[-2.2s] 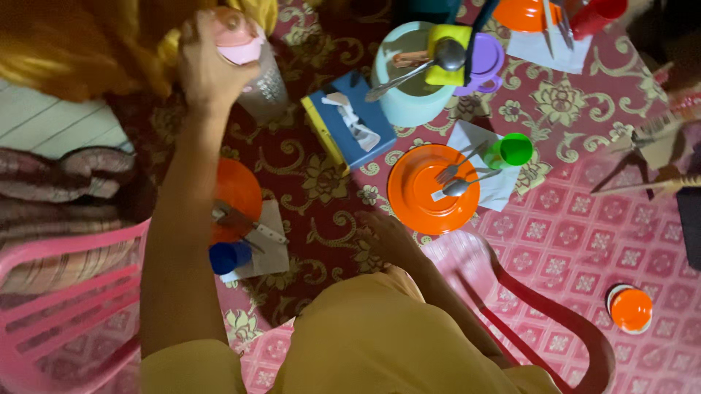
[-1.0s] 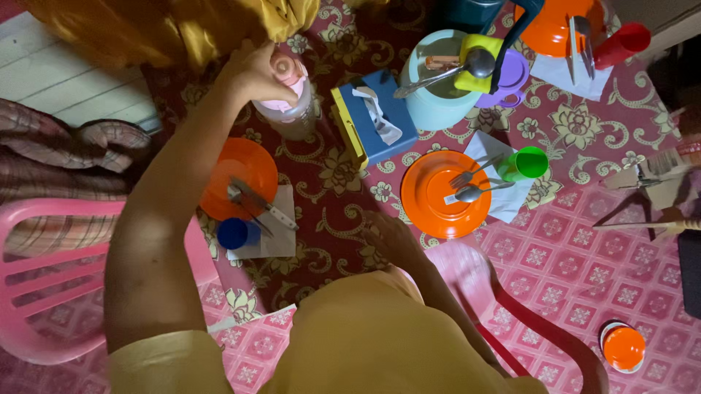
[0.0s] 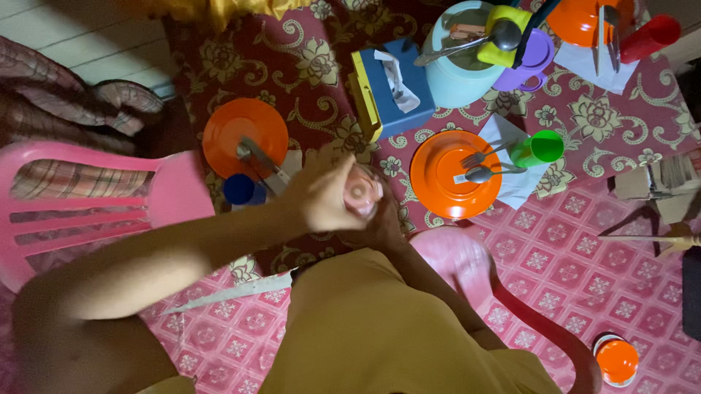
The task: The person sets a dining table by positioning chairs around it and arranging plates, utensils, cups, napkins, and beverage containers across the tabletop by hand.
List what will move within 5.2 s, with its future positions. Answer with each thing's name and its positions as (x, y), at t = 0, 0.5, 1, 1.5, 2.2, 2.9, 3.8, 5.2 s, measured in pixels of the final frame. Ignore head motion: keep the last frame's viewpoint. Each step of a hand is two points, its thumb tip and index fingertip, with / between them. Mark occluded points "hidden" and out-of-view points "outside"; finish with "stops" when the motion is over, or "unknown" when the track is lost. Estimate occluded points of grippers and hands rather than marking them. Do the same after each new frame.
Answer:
translucent water bottle with pink flip lid: (357, 195) (384, 283) (417, 299) (405, 295) (402, 300) (405, 305) (400, 296) (417, 314)
left hand: (368, 227)/(353, 157) (395, 321)/(375, 263) (424, 343)/(406, 283) (396, 334)/(421, 271) (394, 330)/(409, 266) (413, 328)/(394, 267) (411, 323)/(384, 255) (417, 352)/(390, 301)
right hand: (333, 219)/(369, 166) (381, 295)/(391, 240) (416, 311)/(431, 257) (372, 312)/(424, 282) (377, 325)/(417, 283) (467, 322)/(489, 284) (408, 393)/(429, 383) (397, 324)/(444, 312)

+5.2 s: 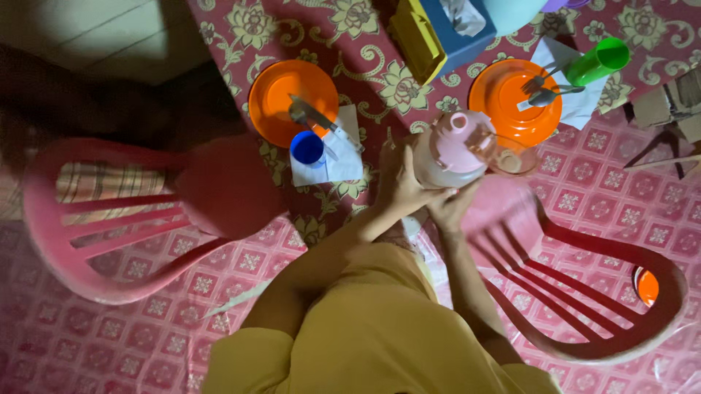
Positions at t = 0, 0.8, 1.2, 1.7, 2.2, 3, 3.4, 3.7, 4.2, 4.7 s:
translucent water bottle with pink flip lid: (448, 156) (433, 165) (439, 154) (428, 144) (426, 145) (432, 142) (433, 143) (432, 144) (430, 147) (425, 147)
left hand: (452, 189)/(419, 132) (444, 190)/(406, 136) (447, 179)/(407, 135) (435, 168)/(396, 131) (429, 169)/(398, 136) (432, 168)/(404, 136) (431, 169)/(404, 137) (430, 169)/(407, 138) (430, 172)/(403, 138) (425, 171)/(401, 141)
right hand: (427, 181)/(477, 159) (434, 196)/(455, 148) (444, 192)/(460, 133) (440, 182)/(450, 110) (439, 184)/(445, 112) (441, 187)/(450, 111) (442, 189)/(450, 111) (441, 188)/(450, 114) (438, 188)/(445, 117) (434, 187)/(439, 118)

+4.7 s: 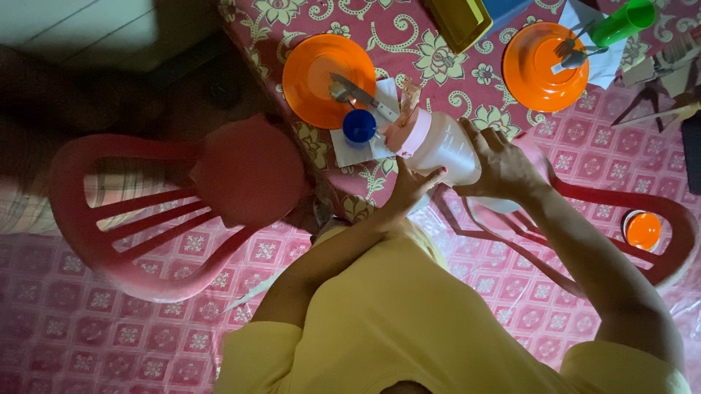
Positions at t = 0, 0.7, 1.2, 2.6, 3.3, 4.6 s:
translucent water bottle with pink flip lid: (445, 148) (441, 151) (440, 149) (430, 146) (430, 148) (452, 182)
left hand: (443, 172)/(417, 140) (439, 173)/(415, 144) (439, 170)/(411, 141) (428, 164)/(405, 146) (430, 165)/(405, 141) (460, 219)/(439, 148)
right hand: (455, 190)/(464, 120) (451, 191)/(460, 121) (452, 190)/(460, 119) (442, 188)/(450, 116) (438, 190)/(451, 118) (430, 221)/(497, 179)

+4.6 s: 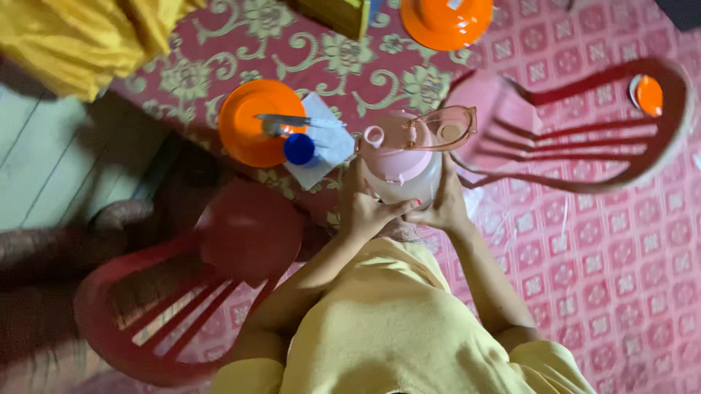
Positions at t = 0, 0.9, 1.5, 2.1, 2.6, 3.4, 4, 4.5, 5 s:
translucent water bottle with pink flip lid: (400, 167) (613, 128) (670, 74) outside outside outside outside outside outside
left hand: (418, 202)/(370, 145) (662, 164)/(616, 88) outside outside outside outside outside outside outside
right hand: (401, 210)/(443, 144) (569, 182)/(623, 117) (619, 133)/(651, 79) (699, 54)/outside outside outside outside outside outside

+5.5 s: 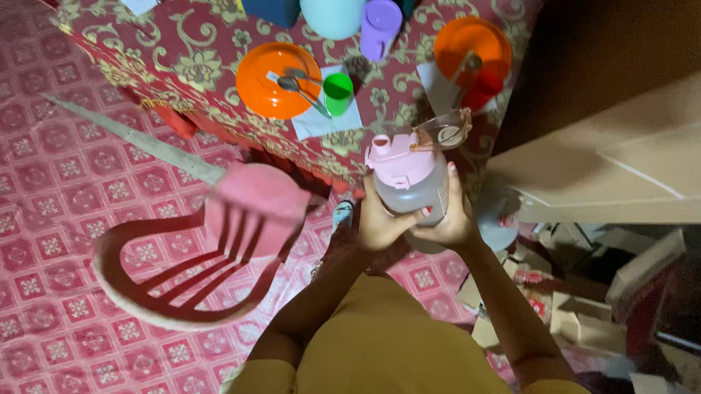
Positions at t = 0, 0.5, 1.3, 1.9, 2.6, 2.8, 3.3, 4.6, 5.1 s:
translucent water bottle with pink flip lid: (410, 183) (428, 107) (438, 57) (435, 60) stops
left hand: (424, 210)/(386, 166) (432, 124)/(407, 97) (443, 75)/(415, 71) (440, 80)/(419, 74) (439, 85)/(420, 78) stops
right hand: (411, 223)/(456, 165) (433, 132)/(456, 78) (451, 79)/(449, 12) (452, 78)/(444, 17) (451, 70)/(442, 12) (452, 72)/(443, 14) stops

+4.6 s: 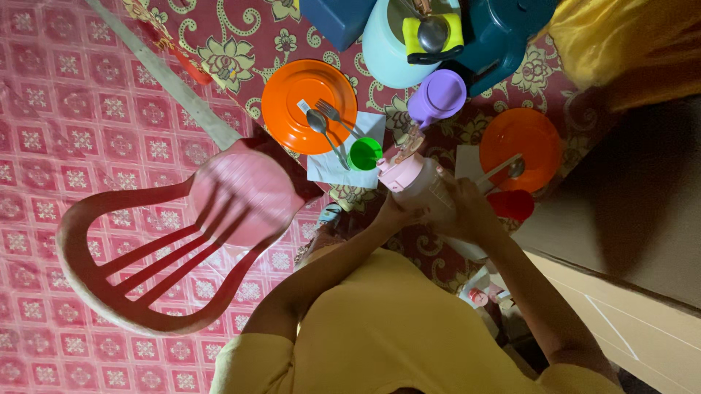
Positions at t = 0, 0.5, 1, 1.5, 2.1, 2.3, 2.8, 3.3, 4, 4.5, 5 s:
translucent water bottle with pink flip lid: (424, 190) (421, 191) (421, 191) (422, 191) (422, 192) (422, 192) (423, 191) (423, 190) (424, 189) (459, 195) (507, 263)
left hand: (422, 211)/(409, 180) (422, 211)/(409, 181) (422, 208)/(409, 183) (422, 210)/(407, 185) (422, 210)/(411, 187) (422, 210)/(409, 184) (422, 210)/(408, 185) (422, 209)/(410, 185) (427, 207)/(402, 182) (464, 230)/(427, 182) (500, 304)/(487, 236)
right hand: (431, 223)/(443, 168) (429, 223)/(440, 167) (429, 223)/(441, 166) (431, 224)/(440, 168) (431, 226)/(440, 167) (431, 226)/(440, 168) (431, 224)/(439, 167) (432, 224)/(439, 167) (425, 220)/(447, 166) (446, 232)/(498, 178) (469, 294)/(556, 274)

